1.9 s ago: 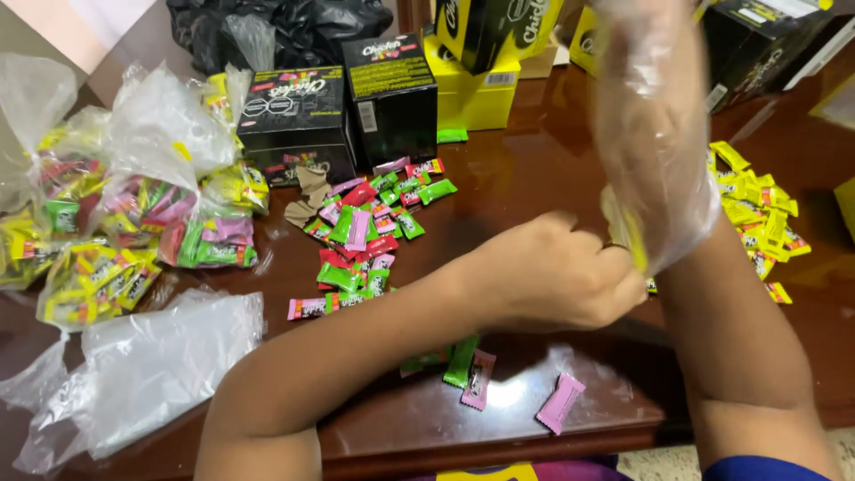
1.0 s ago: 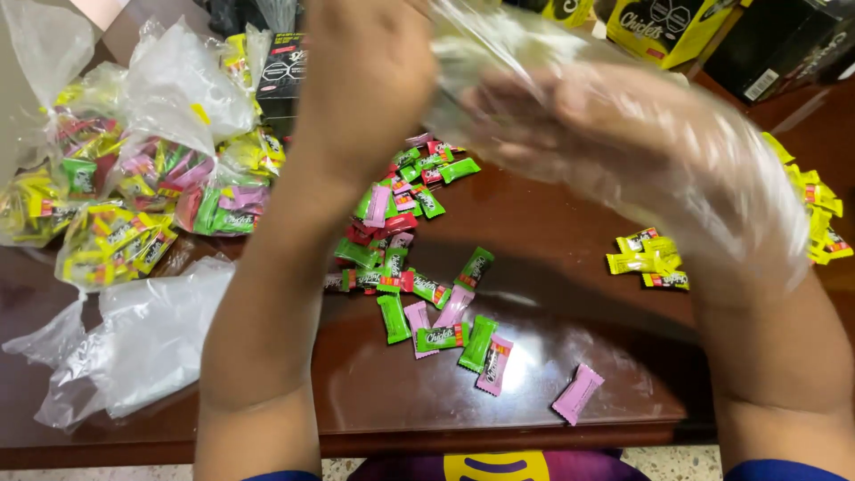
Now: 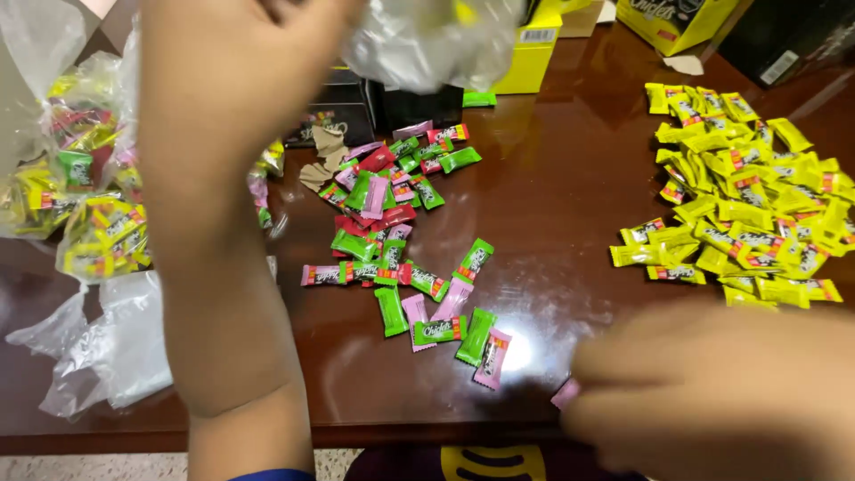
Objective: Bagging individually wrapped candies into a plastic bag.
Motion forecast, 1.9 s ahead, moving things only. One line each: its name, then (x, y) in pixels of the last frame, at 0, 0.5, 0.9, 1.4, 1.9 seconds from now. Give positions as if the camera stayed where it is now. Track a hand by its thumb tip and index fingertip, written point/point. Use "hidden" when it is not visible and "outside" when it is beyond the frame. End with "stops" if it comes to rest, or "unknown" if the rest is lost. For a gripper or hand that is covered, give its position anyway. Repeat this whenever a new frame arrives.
clear plastic bag: (434, 40) (343, 46) (345, 54) (377, 66) (382, 77)
pink wrapped candy: (566, 393) (488, 262) (488, 255) (500, 252) (468, 232)
green wrapped candy: (473, 259) (473, 259) (473, 259) (473, 259) (445, 254)
left hand: outside/(296, 39) outside/(239, 33) outside/(221, 35) outside/(190, 24) outside/(213, 37)
right hand: (640, 440)/(597, 443) (521, 321)/(499, 307) (503, 354)/(499, 350) (504, 255)/(505, 250) (473, 255)/(454, 241)

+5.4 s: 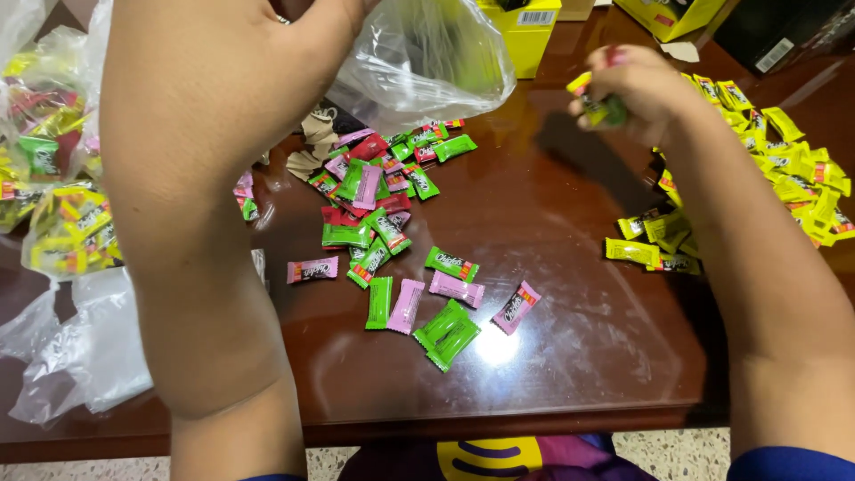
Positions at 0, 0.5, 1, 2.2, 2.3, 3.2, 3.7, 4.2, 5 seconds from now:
clear plastic bag: hidden hidden (465, 81) (450, 36) (447, 31) (393, 33) (409, 83) (464, 100) (539, 122)
handful of wrapped candies: (598, 99) (466, 220) (533, 169) (618, 76) (627, 61) (570, 61) (538, 93) (533, 137) hidden
right hand: (588, 101)/(595, 78) (451, 265)/(445, 239) (500, 163)/(486, 149) (566, 83)/(567, 66) (568, 67)/(579, 43) (533, 53)/(512, 18) (507, 114)/(497, 110) (537, 164)/(529, 150) (575, 138)/(540, 134)

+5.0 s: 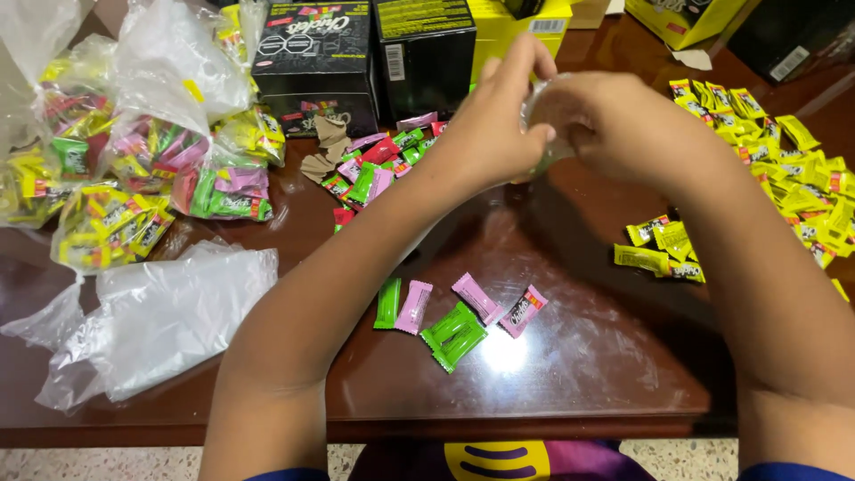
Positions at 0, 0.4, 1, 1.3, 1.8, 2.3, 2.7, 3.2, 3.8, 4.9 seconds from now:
clear plastic bag: (545, 127) (473, 117) (491, 100) (490, 102) (484, 110) (484, 112) (487, 117) (488, 120) (490, 121) (499, 124)
handful of wrapped candies: hidden hidden (432, 167) (437, 168) (427, 207) (587, 46) (657, 76) (715, 101) (642, 70) (456, 221)
left hand: (545, 134)/(546, 80) (466, 55)/(457, 35) (475, 39)/(472, 11) (481, 48)/(477, 19) (478, 39)/(478, 17) (480, 39)/(480, 16) (489, 45)/(485, 30) (490, 48)/(489, 31) (490, 55)/(489, 37) (496, 64)/(502, 31)
right hand: (581, 143)/(546, 139) (436, 224)/(435, 219) (459, 188)/(427, 164) (447, 191)/(435, 155) (446, 209)/(395, 204) (559, 92)/(567, 67) (678, 139)/(708, 122) (683, 143)/(697, 126) (642, 64)/(643, 54) (434, 254)/(452, 262)

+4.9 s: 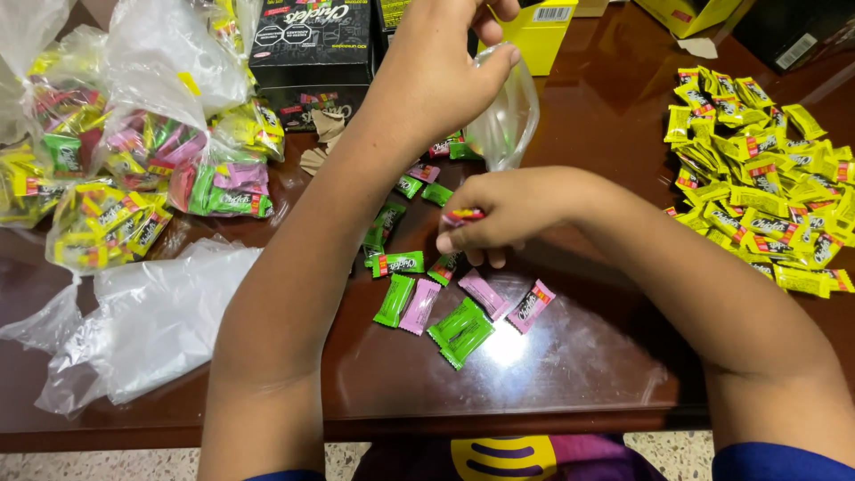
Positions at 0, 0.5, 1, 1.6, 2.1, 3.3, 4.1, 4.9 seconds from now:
clear plastic bag: (508, 118) (506, 120) (505, 117) (505, 120) (524, 145) (520, 167) (482, 167) (518, 152)
handful of wrapped candies: (462, 216) (449, 222) (457, 226) (567, 86) (631, 132) (563, 215) (564, 133) (622, 43)
left hand: (505, 55)/(512, 21) (504, 55)/(511, 24) (503, 57)/(510, 26) (521, 28)/(526, 6) (514, 78)/(500, 77) (529, 175)/(526, 146) (489, 118)/(506, 131) (505, 90)/(528, 41)
right hand: (441, 251)/(459, 259) (459, 260)/(441, 224) (474, 237)/(430, 225) (551, 122)/(568, 105) (626, 168)/(619, 174) (581, 255)/(534, 230) (550, 150)/(506, 125) (554, 72)/(634, 1)

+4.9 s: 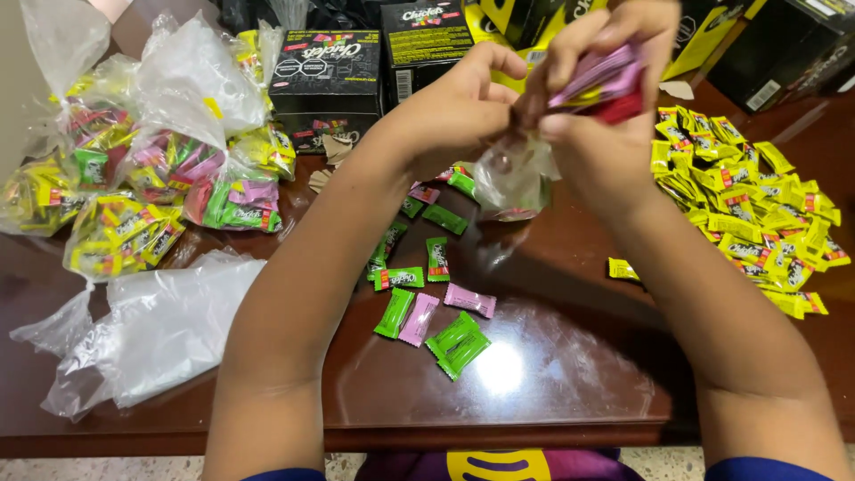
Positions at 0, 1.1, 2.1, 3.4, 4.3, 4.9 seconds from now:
clear plastic bag: (514, 174) (519, 207) (512, 216) (505, 167) (539, 107) (559, 101)
handful of wrapped candies: (601, 83) (682, 261) (588, 257) (550, 147) (553, 92) hidden
left hand: (503, 120)/(523, 79) (564, 131)/(544, 96) (545, 169)/(550, 110) (526, 86)/(518, 72) (533, 143)/(538, 62) (542, 140)/(546, 63)
right hand: (545, 105)/(609, 50) (595, 281)/(632, 287) (587, 215)/(550, 245) (539, 159)/(515, 149) (531, 131)/(522, 109) (519, 142)/(512, 138)

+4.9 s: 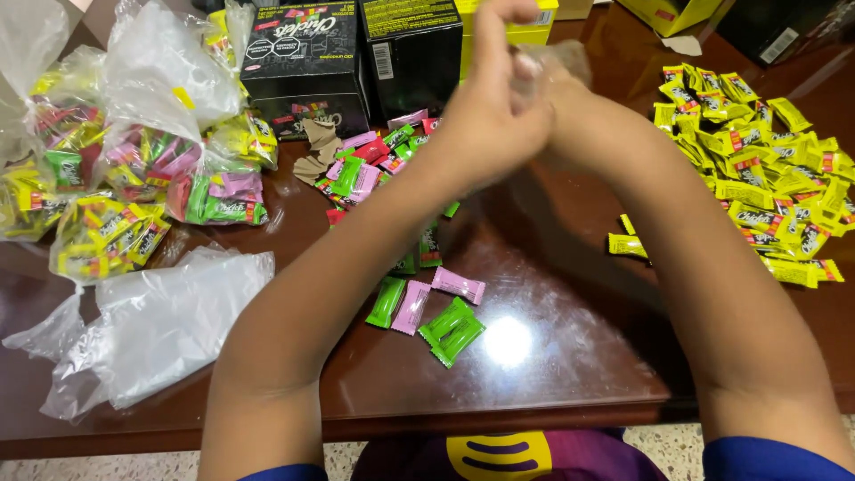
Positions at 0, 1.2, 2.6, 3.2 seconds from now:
clear plastic bag: (554, 67) (530, 115) (547, 86) (538, 102)
left hand: (535, 112)/(536, 24) (542, 80)/(522, 9) (504, 80)/(491, 36) (506, 78)/(494, 31)
right hand: (515, 115)/(507, 111) (548, 120)/(530, 97) (489, 180)/(465, 166) (446, 294)/(459, 273)

